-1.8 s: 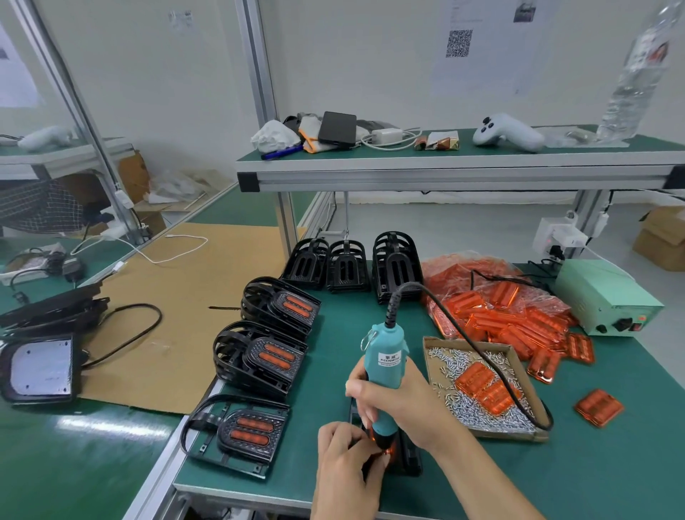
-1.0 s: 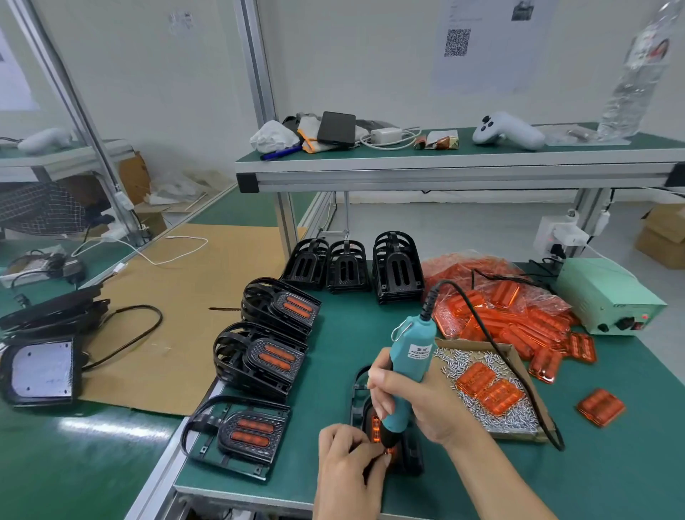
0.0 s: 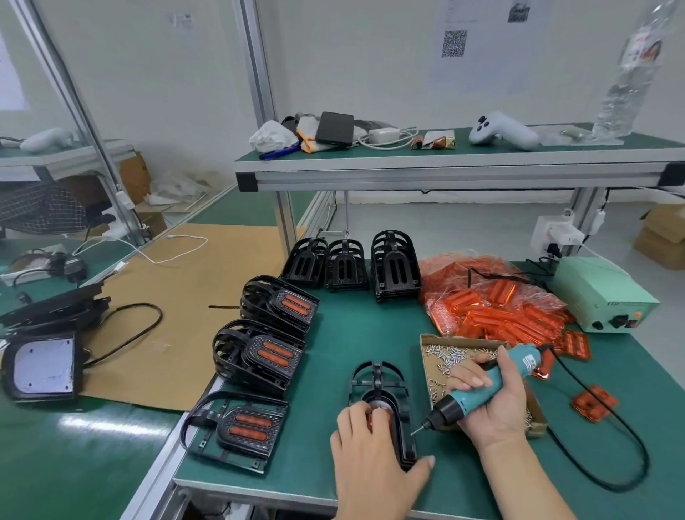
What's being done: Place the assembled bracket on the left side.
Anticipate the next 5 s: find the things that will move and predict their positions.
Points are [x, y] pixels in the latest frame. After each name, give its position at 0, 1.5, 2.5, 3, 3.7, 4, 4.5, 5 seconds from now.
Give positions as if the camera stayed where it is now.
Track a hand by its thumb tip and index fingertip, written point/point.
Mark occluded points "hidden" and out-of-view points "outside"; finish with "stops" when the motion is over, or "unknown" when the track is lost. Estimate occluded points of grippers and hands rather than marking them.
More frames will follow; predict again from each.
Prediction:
black bracket with reflector: [382, 413] [282, 391] [234, 425] [234, 423] [260, 406] stops
left hand: [439, 465]/[393, 429] [264, 415]/[264, 426] [222, 454]/[205, 445] [211, 424]/[153, 427] unknown

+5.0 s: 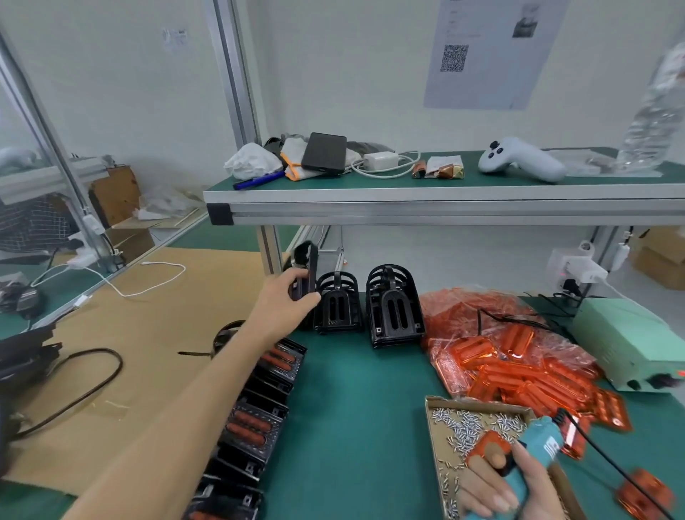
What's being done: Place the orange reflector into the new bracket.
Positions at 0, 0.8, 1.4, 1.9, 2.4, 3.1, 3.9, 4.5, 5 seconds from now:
black bracket: hidden [373, 498] outside [384, 512] stops
orange reflector: [489, 447] hidden hidden hidden hidden [444, 401] outside outside outside

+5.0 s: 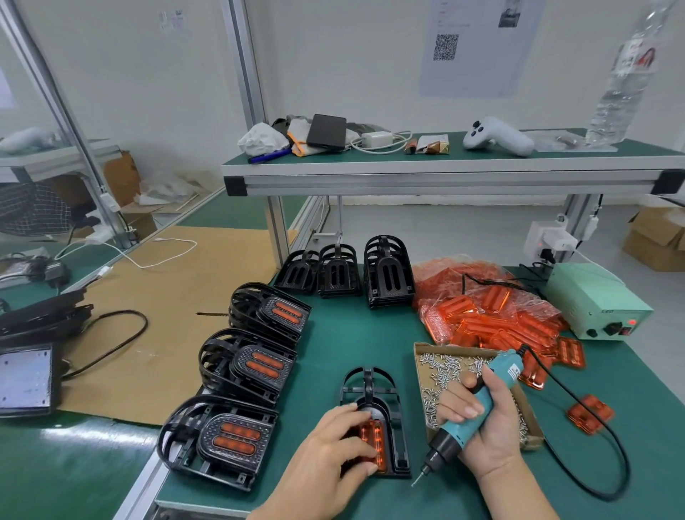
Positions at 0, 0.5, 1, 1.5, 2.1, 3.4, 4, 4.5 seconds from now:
orange reflector: [371, 443] [372, 443] [366, 432] [369, 428] [367, 434] [374, 437] stops
left hand: [380, 466]/[379, 453] [384, 470]/[374, 443] [384, 454]/[371, 406] [371, 438]/[347, 427] [383, 453]/[369, 433] [383, 458]/[381, 430] [383, 453]/[381, 410] [385, 458]/[383, 413]

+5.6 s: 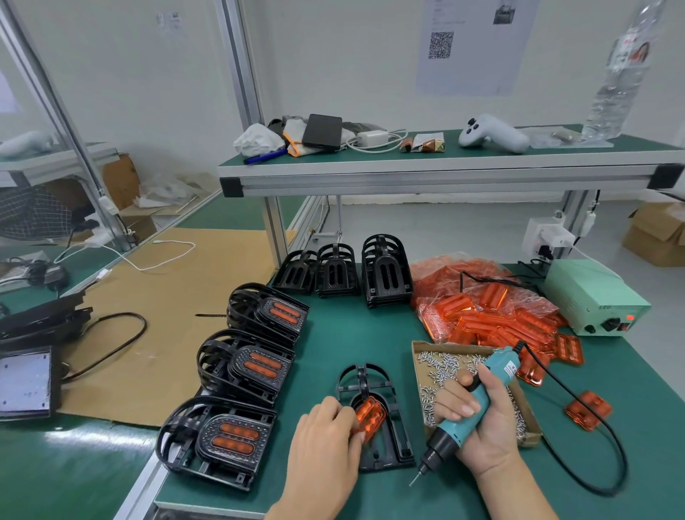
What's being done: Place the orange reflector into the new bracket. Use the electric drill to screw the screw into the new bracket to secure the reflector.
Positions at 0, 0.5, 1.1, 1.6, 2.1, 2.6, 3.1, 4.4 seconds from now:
teal electric drill: [472, 406] [472, 406] [471, 407] [471, 407] [471, 408] [473, 407] [473, 407] [472, 374]
orange reflector: [368, 418] [371, 422] [370, 430] stops
left hand: [364, 428]/[359, 426] [386, 444]/[375, 447] [383, 458]/[378, 436] [384, 453]/[376, 432] [413, 376]/[411, 377] [431, 365]/[430, 373] [445, 361]/[442, 365] [372, 412]/[387, 429]
right hand: [472, 366]/[466, 384] [469, 367]/[465, 385] [473, 367]/[467, 384] [473, 367]/[467, 385] [473, 365]/[465, 382] [473, 368]/[464, 383] [474, 368]/[464, 383] [479, 335]/[467, 352]

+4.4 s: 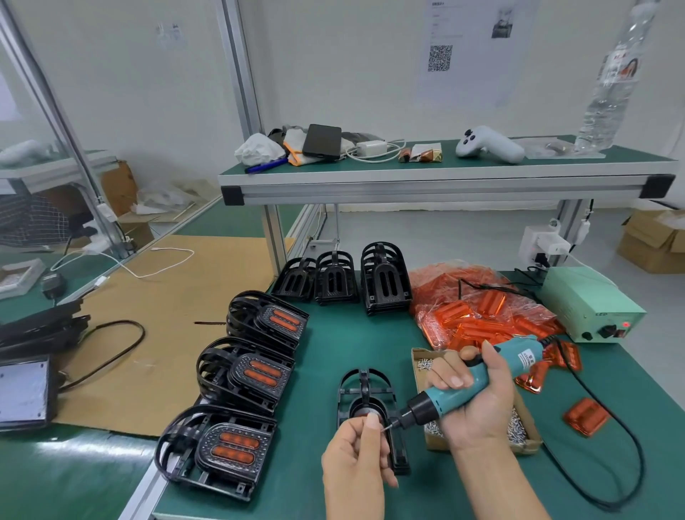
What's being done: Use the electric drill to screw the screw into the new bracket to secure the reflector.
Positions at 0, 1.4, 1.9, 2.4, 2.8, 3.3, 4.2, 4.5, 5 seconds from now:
teal electric drill: [473, 382] [429, 335] [399, 343] [368, 340] [371, 338] [373, 344] [501, 356] [496, 361] [478, 363]
small silver screw: [382, 430] [368, 408] hidden hidden hidden hidden hidden hidden hidden
left hand: [373, 420]/[388, 437] [369, 412]/[369, 410] [374, 417]/[372, 416] [371, 427]/[367, 414] [389, 464]/[372, 441] [393, 473]/[374, 447] [427, 410]/[432, 391] [429, 410]/[432, 393] [390, 428]/[383, 430]
right hand: [479, 343]/[468, 359] [400, 310]/[406, 326] [371, 322]/[376, 338] [339, 334]/[354, 358] [341, 334]/[356, 358] [341, 339]/[355, 357] [513, 316]/[502, 329] [507, 319]/[497, 333] [484, 323]/[477, 337]

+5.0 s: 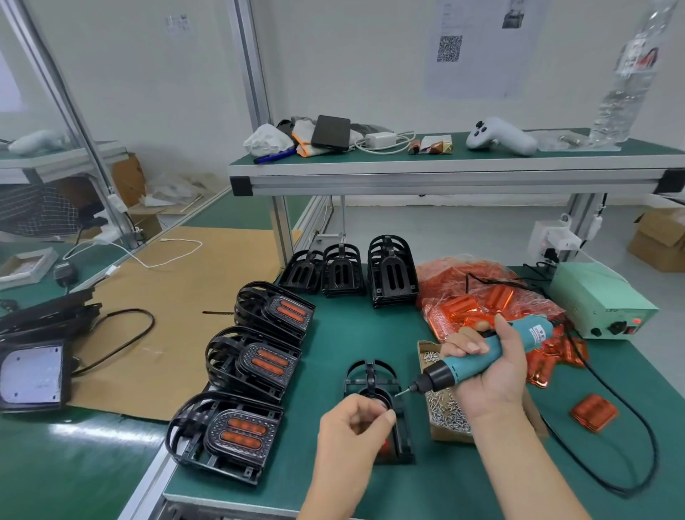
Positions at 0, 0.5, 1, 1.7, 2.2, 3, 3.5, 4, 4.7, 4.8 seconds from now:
teal electric drill: [485, 355] [451, 359] [451, 355] [443, 346] [442, 344] [412, 359] [391, 362] [388, 365] [385, 374] [393, 357]
small silver screw: [391, 410] [370, 407] [366, 409] [363, 410] [366, 409] hidden hidden hidden hidden hidden
left hand: [396, 418]/[389, 420] [369, 405]/[378, 423] [358, 400]/[371, 427] [357, 403]/[361, 428] [363, 407]/[367, 422] [388, 452]/[380, 448] [385, 453]/[378, 446] [383, 458]/[376, 449] stops
right hand: [492, 315]/[484, 330] [451, 319]/[447, 334] [448, 316]/[444, 333] [428, 313]/[430, 330] [428, 309]/[429, 327] [378, 346]/[389, 362] [356, 351]/[367, 368] [354, 357]/[371, 377] [350, 374]/[366, 386] [356, 355]/[372, 365]

